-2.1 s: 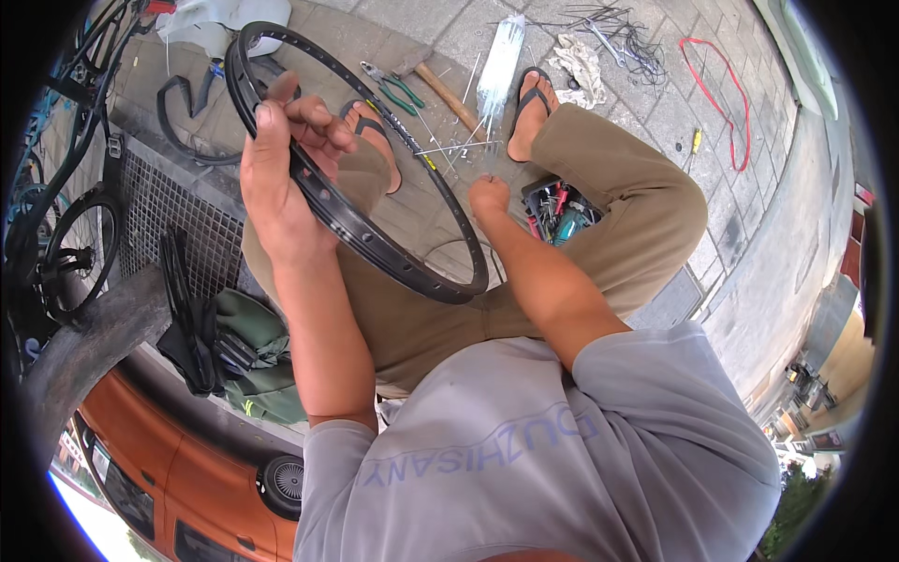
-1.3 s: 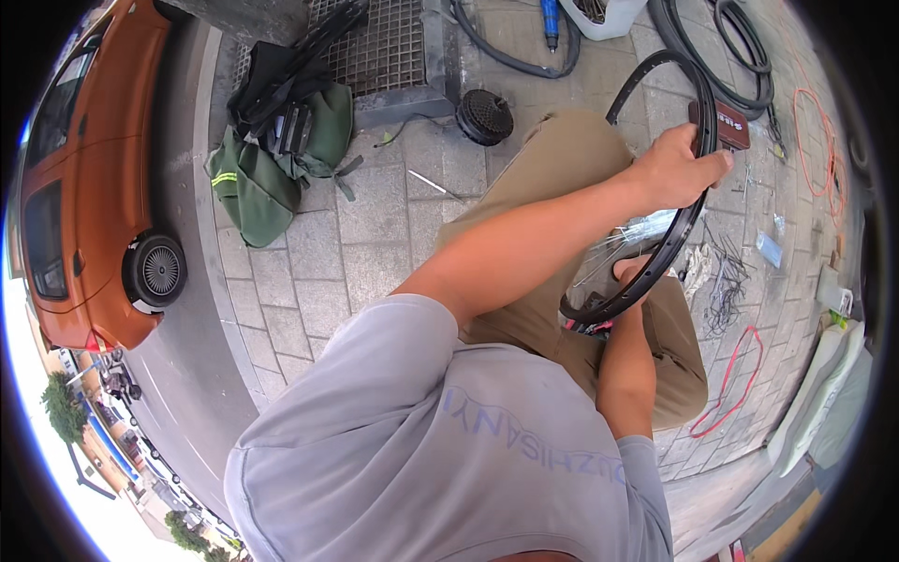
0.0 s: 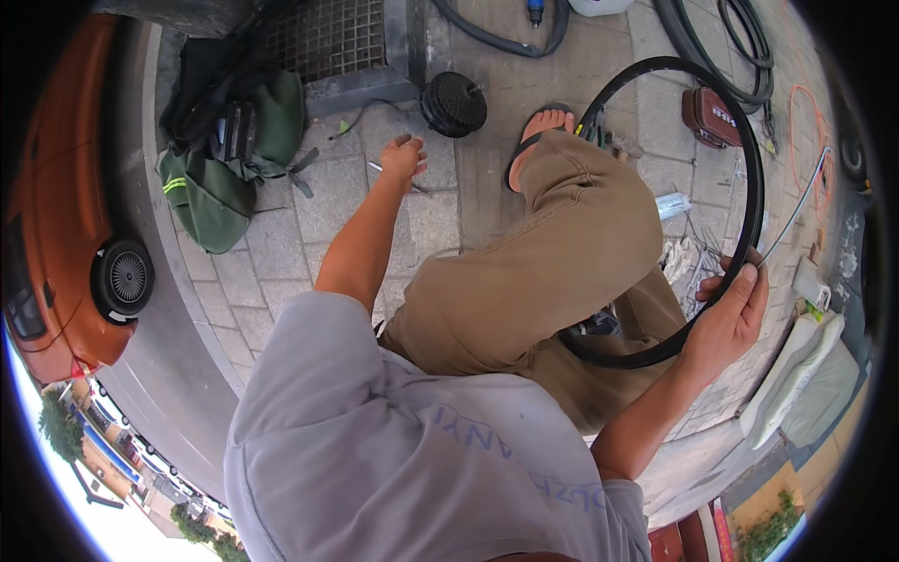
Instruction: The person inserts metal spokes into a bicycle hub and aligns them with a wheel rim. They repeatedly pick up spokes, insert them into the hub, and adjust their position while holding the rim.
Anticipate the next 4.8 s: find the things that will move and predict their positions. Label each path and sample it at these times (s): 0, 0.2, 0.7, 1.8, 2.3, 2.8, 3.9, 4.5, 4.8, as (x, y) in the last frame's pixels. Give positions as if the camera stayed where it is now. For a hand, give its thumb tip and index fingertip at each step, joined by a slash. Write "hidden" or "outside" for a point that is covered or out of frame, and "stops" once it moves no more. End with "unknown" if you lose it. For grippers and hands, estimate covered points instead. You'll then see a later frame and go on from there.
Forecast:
black bicycle wheel rim: (754, 197) (758, 180) (763, 182) (765, 187) (764, 169) (763, 167) (752, 210) (737, 268) (725, 274)
black hub motor with sprockets and cable: (454, 104) (454, 104) (452, 104) (485, 93) (484, 76) (484, 62) (505, 70) outside (654, 51)
silver metal spoke: (796, 211) (804, 219) (807, 226) (806, 225) (809, 226) (812, 230) (775, 233) (727, 202) (735, 203)
left hand: (421, 138)/(412, 137) (423, 107)/(409, 115) (458, 117)/(433, 105) (481, 106)/(440, 79) (443, 71)/(437, 89) (450, 49)/(472, 70) (478, 56)/(506, 51) outside (586, 6)/(639, 1)
right hand: (753, 267)/(745, 247) (758, 271)/(749, 253) (762, 275)/(751, 260) (762, 275)/(751, 259) (764, 273)/(754, 258) (766, 273)/(756, 261) (736, 288)/(726, 272) (714, 275)/(726, 259) (714, 276)/(722, 259)

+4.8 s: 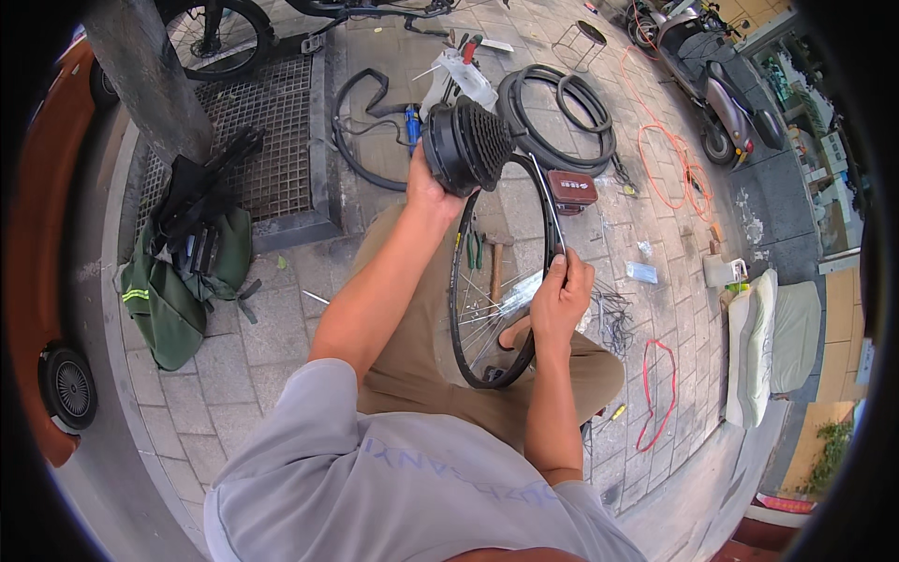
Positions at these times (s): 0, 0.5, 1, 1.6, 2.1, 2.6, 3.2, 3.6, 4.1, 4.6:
black bicycle wheel rim: (552, 242) (523, 258) stops
black hub motor with sprockets and cable: (466, 146) (493, 154) (493, 146) (501, 148) (520, 165) (517, 162) (510, 166) (514, 152) (520, 135) (519, 131)
silver metal spoke: (549, 208) (554, 209) (565, 217) (554, 209) (468, 90) (380, 133) (371, 141) (379, 157) (389, 168) (394, 167)
left hand: (429, 136)/(457, 122) (447, 135)/(476, 125) (453, 132)/(477, 121) (448, 131)/(479, 125) (470, 127)/(496, 122) (467, 126)/(483, 123) (456, 123)/(467, 117) (466, 122)/(484, 114) (471, 129)/(490, 121) (468, 134)/(491, 127)
right hand: (559, 259)/(563, 248) (549, 262)/(550, 253) (555, 269)/(552, 259) (575, 266)/(575, 258) (474, 105)/(476, 106) (438, 141)/(441, 133) (440, 140)/(443, 137) (472, 172)/(459, 166) (473, 185)/(460, 149) (484, 190)/(469, 146)

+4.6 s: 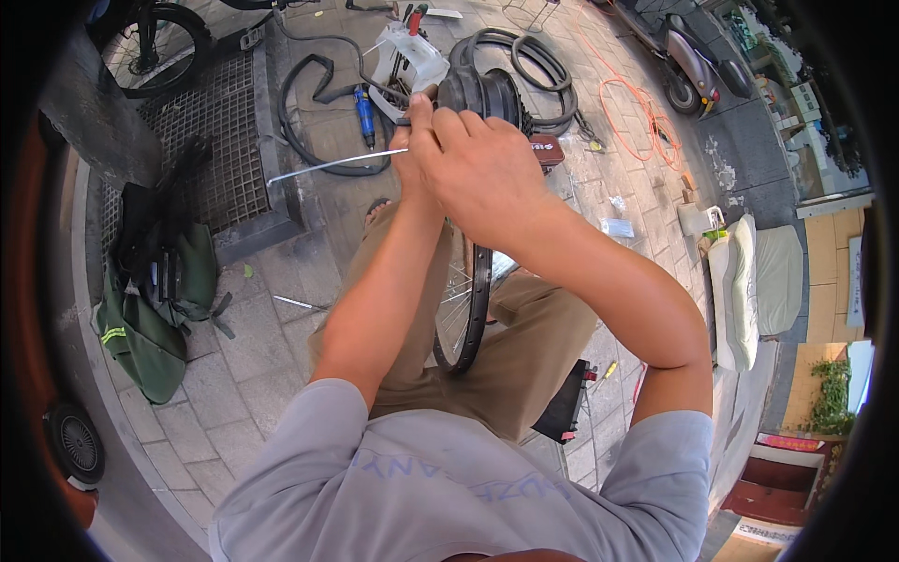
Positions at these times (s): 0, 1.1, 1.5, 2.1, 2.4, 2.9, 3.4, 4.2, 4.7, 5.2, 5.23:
black hub motor with sprockets and cable: (480, 101) (495, 128) (493, 129) (495, 132) (496, 132) (499, 129) (478, 110) (449, 110) (488, 111) (593, 169) (599, 172)
silver metal spoke: (344, 162) (413, 205) (415, 196) (422, 209) (434, 226) (435, 236) (469, 213) (534, 262) (517, 189) (551, 244) (555, 244)
left hand: (424, 111)/(449, 101) (442, 105)/(454, 99) (434, 108)/(453, 98) (443, 107)/(452, 100) (442, 108)/(455, 102) (448, 108)/(452, 97) (426, 116)/(413, 87) (394, 125)/(415, 88) (419, 117)/(446, 75) (565, 181)/(541, 106) (570, 186)/(546, 110)
right hand: (447, 173)/(425, 126) (441, 187)/(424, 211) (413, 185)/(395, 202) (446, 191)/(424, 202) (456, 205)/(428, 218) (458, 212)/(435, 217) (458, 206)/(442, 180) (495, 243)/(474, 225) (538, 166)/(494, 154) (589, 204)/(585, 191) (591, 207)/(589, 195)

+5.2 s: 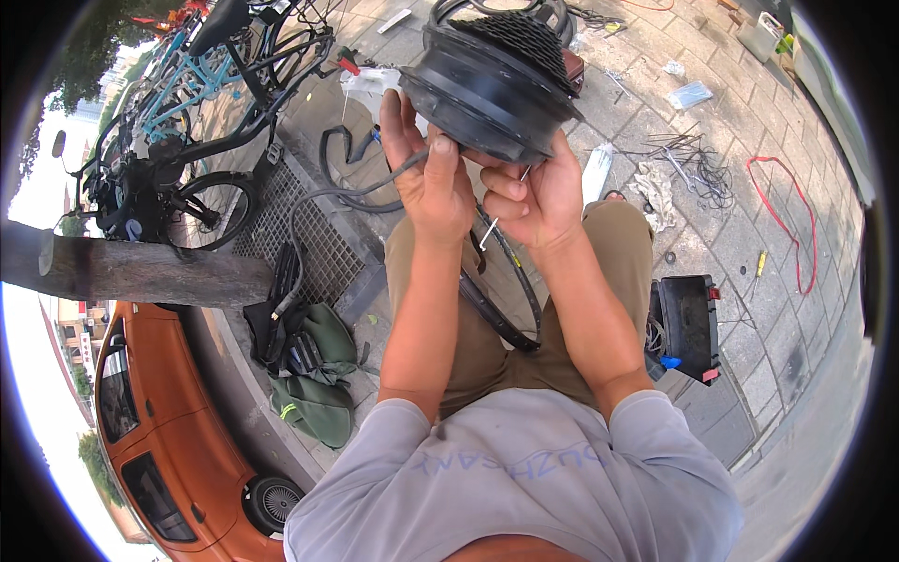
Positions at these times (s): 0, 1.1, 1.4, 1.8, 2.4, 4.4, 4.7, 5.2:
black hub motor with sprockets and cable: (492, 87) (428, 133) (368, 124) (356, 126) (351, 126) (385, 123) (393, 120) (434, 117)
silver metal spoke: (513, 190) (476, 40) outside (417, 54) (356, 146) (473, 149) (474, 138) (475, 117)
left hand: (443, 139)/(389, 91) (362, 195)/(440, 106) (319, 179)/(396, 102) (320, 171)/(373, 108) (319, 172)/(367, 116) (354, 182)/(407, 114) (364, 181)/(417, 116) (392, 162)/(456, 118)
right hand: (541, 119)/(500, 119) (458, 72)/(478, 116) (435, 1)/(432, 10) (420, 101)/(416, 95) (413, 175)/(395, 149) (527, 184)/(500, 164) (534, 195)/(505, 160) (510, 168)/(517, 166)

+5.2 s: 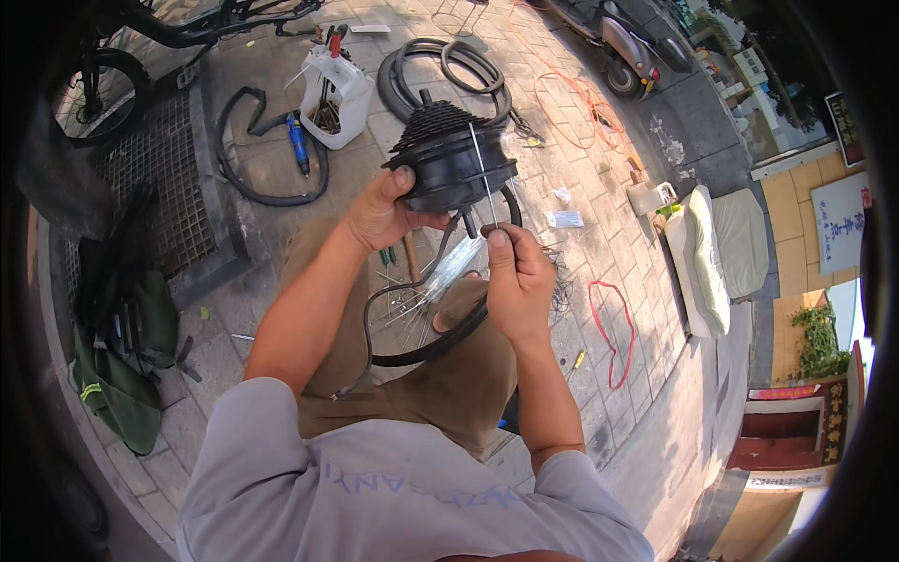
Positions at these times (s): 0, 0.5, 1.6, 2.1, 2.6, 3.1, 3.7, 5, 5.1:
black hub motor with sprockets and cable: (449, 157) (449, 156) (453, 178) (427, 157) (352, 122) (305, 98) (327, 94) (264, 86) (263, 87)
silver metal spoke: (485, 180) (475, 171) (478, 125) (520, 109) (375, 38) hidden hidden hidden hidden
left hand: (401, 173)/(449, 165) (398, 153)/(456, 165) (402, 168)/(455, 184) (362, 142)/(440, 155) (301, 132)/(374, 110) (286, 120)/(331, 100) (308, 114)/(340, 94) (232, 106)/(291, 93) (229, 107)/(289, 95)
right hand: (496, 234)/(491, 233) (494, 265)/(482, 268) (470, 60)/(471, 78) (561, 89)/(555, 103) (539, 165)/(531, 179) (465, 272)/(465, 277) (434, 290)/(432, 288) (433, 261)/(430, 257) (438, 253)/(435, 248)

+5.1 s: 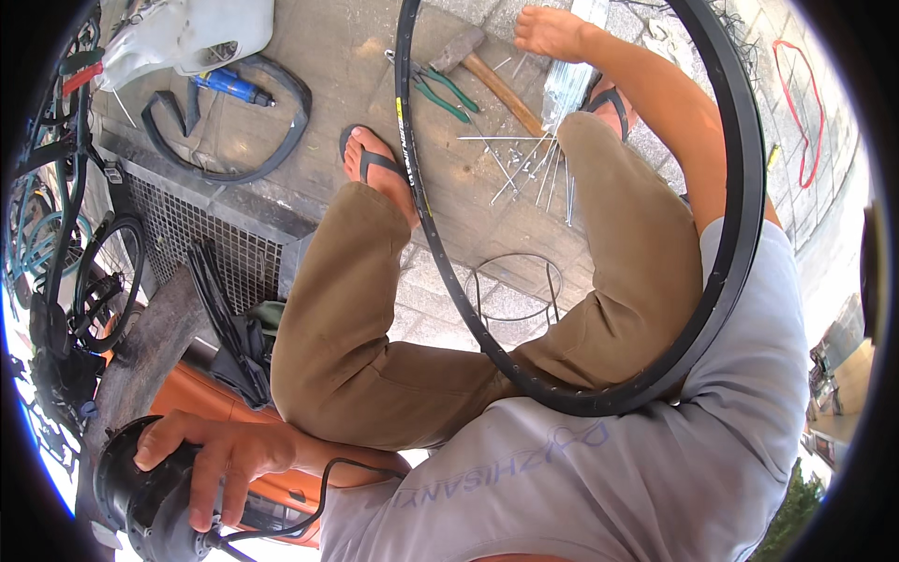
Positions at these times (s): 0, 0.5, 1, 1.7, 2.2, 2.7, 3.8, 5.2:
black hub motor with sprockets and cable: (155, 492) (147, 489) (157, 495) (166, 458) (166, 455) (164, 453) (181, 488) (177, 480)
silver metal spoke: hidden (484, 132) (461, 97) (817, 466) outside outside outside outside
left hand: (171, 487)/(141, 450) (166, 495)/(135, 452) (197, 506)/(126, 430) (209, 476)/(135, 425) (194, 461)/(136, 433) (193, 464)/(131, 427) (224, 512)/(133, 432) (193, 487)/(138, 424)
right hand: (540, 43)/(531, 38) (521, 145)/(515, 141) (494, 123)/(495, 117) (763, 473)/(809, 426) outside outside outside outside

